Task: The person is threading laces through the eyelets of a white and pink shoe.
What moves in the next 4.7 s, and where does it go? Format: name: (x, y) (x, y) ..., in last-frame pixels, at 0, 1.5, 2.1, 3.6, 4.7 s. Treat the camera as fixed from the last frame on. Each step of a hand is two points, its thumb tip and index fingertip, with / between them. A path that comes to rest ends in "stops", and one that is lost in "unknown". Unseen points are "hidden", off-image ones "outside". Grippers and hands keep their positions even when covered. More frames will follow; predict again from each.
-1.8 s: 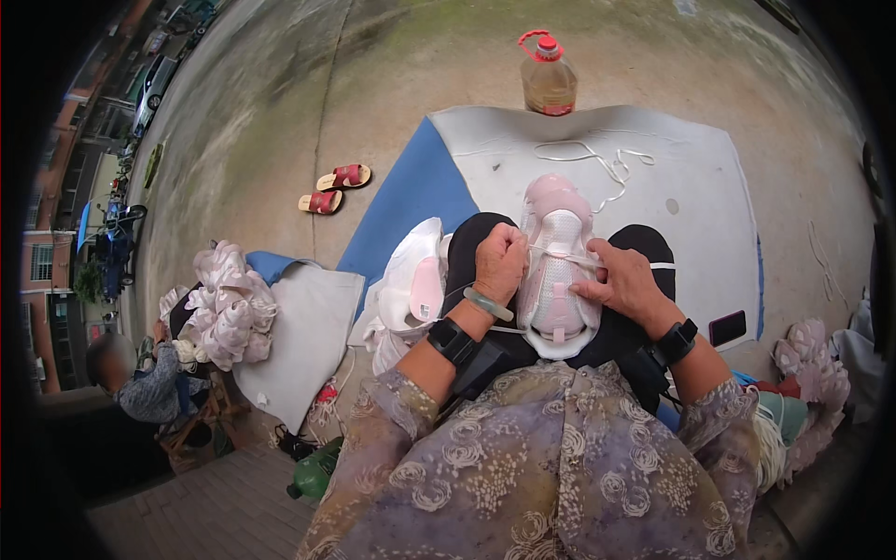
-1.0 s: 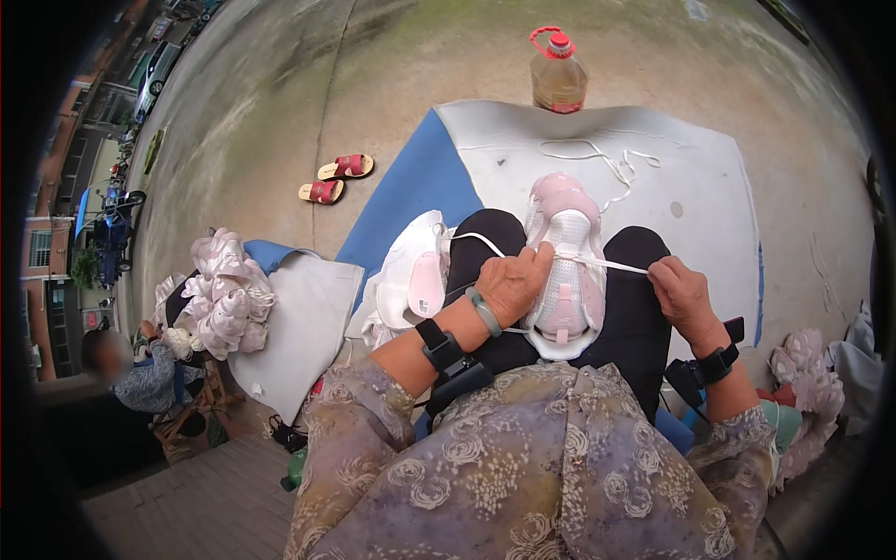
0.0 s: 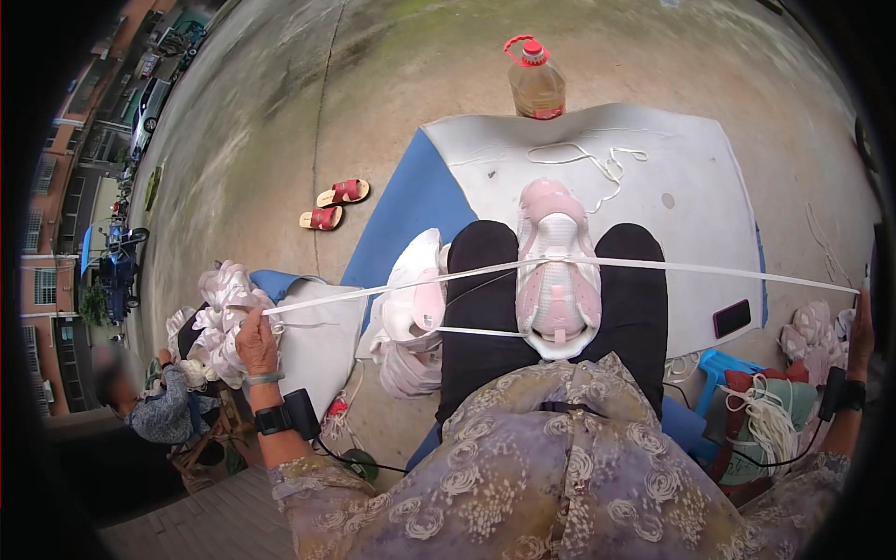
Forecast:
white shoelace: (560, 259) (621, 263) (554, 262) (556, 258) (560, 256)
left hand: (263, 316)/(260, 308) (200, 315)/(206, 326) (515, 333)/(509, 347) (529, 254)/(533, 263) (548, 256)/(539, 259)
right hand: (861, 304)/(863, 288) (857, 351)/(859, 340) (625, 319)/(627, 333) (578, 261)/(582, 262) (577, 288)/(588, 262)

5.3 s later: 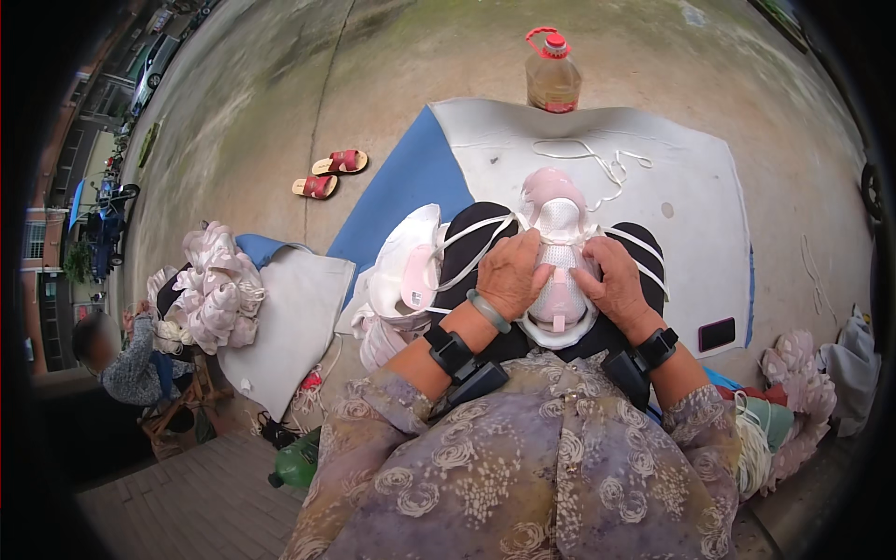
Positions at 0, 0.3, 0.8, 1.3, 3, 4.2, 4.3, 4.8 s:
white shoelace: (560, 241) (550, 245) (546, 245) (566, 246) (558, 244) (559, 244) (561, 243) (583, 242)
left hand: (548, 269)/(539, 235) (537, 260)/(531, 251) (538, 260)/(540, 248) (537, 259)/(537, 247) (537, 255)/(546, 243) (533, 261)/(526, 244) (540, 256)/(534, 245) (566, 254)/(564, 246)
right hand: (578, 272)/(587, 255) (551, 264)/(554, 257) (547, 259)/(553, 255) (689, 341)/(692, 346) (684, 409)/(686, 408) (622, 321)/(624, 304) (604, 307)/(618, 281) (585, 277)/(587, 239)

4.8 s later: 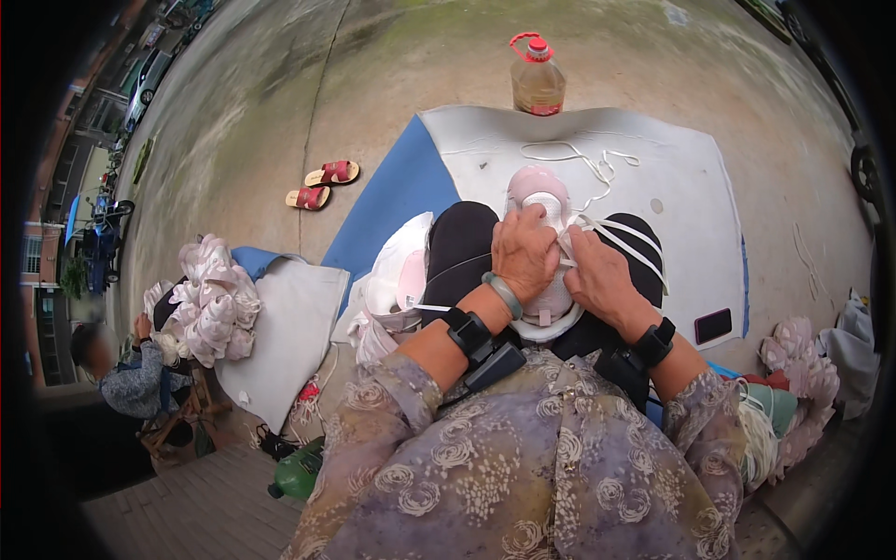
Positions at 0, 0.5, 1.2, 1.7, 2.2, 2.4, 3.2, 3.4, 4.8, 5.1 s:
white shoelace: (570, 235) (568, 241) (555, 235) (540, 237) (546, 233) (547, 233) (549, 238) (551, 239) (541, 237) (543, 239)
left hand: (553, 248)/(551, 240) (558, 249)/(552, 239) (517, 251)/(512, 248) (359, 283)/(351, 285) (520, 244)/(515, 240) (521, 252)/(513, 248) (385, 310)/(385, 312) (365, 297)/(360, 277) (489, 253)/(494, 268) (493, 244)/(495, 259)
right hand: (574, 269)/(573, 232) (577, 261)/(571, 236) (581, 260)/(585, 242) (579, 241)/(589, 228) (586, 222)/(579, 221) (589, 217)/(577, 214) (580, 258)/(577, 251) (612, 286)/(617, 282) (584, 248)/(577, 254) (581, 239)/(577, 247)

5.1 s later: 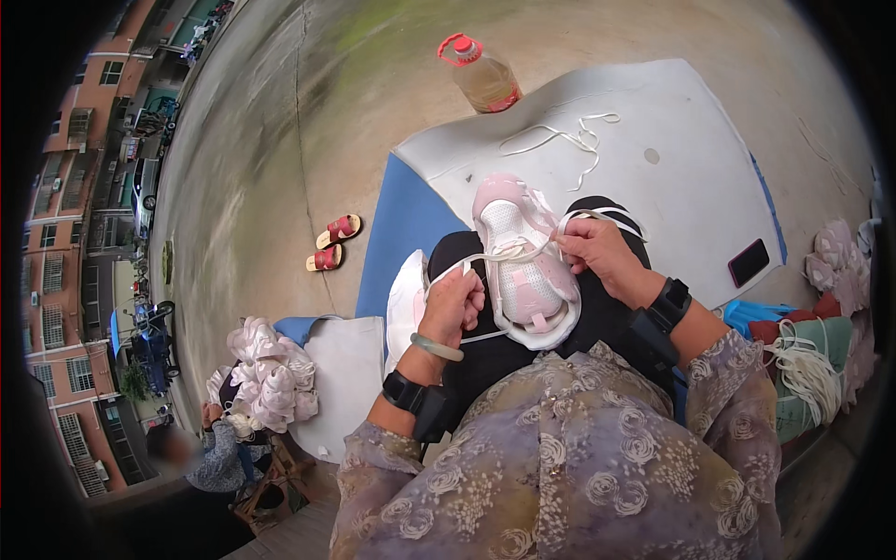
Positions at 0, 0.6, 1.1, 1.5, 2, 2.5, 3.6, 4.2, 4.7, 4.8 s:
left hand: (471, 272)/(478, 285) (479, 271)/(487, 282) (494, 274)/(494, 279) (485, 262)/(481, 257) (487, 260)/(484, 257) (498, 255)/(488, 249) (517, 279)/(505, 260) (512, 281)/(503, 263) (508, 279)/(501, 264) (505, 277)/(501, 262)
right hand: (555, 238)/(555, 247) (544, 224)/(543, 223) (548, 241)/(549, 240) (546, 253)/(558, 243) (542, 272)/(546, 235) (554, 256)/(550, 246) (552, 251)/(548, 243) (510, 262)/(502, 258) (513, 272)/(517, 264) (512, 271)/(518, 264)

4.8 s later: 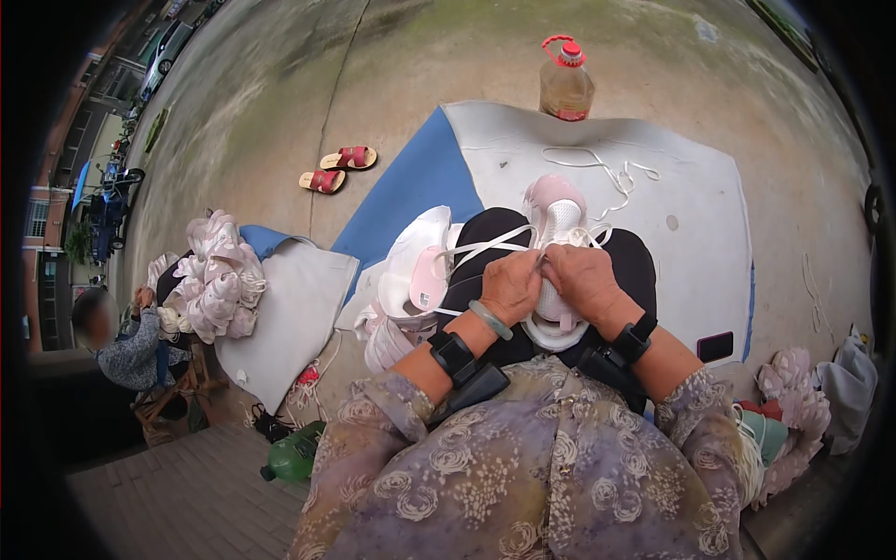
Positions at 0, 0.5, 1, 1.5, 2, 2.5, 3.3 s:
white and pink shoe: (559, 260) (559, 263) (563, 263) (567, 267) (590, 281) (590, 281) (561, 262)
white shoelace: (546, 249) (550, 260) (595, 280) (632, 293) (630, 290) (585, 272) (561, 251)
left hand: (538, 269)/(539, 254) (535, 271)/(542, 249) (543, 262)/(541, 248) (562, 212)/(560, 207) (644, 341)/(617, 354) (569, 308)/(562, 332) (530, 241)/(534, 221)
right hand: (548, 266)/(556, 263) (613, 211)/(607, 208) unknown

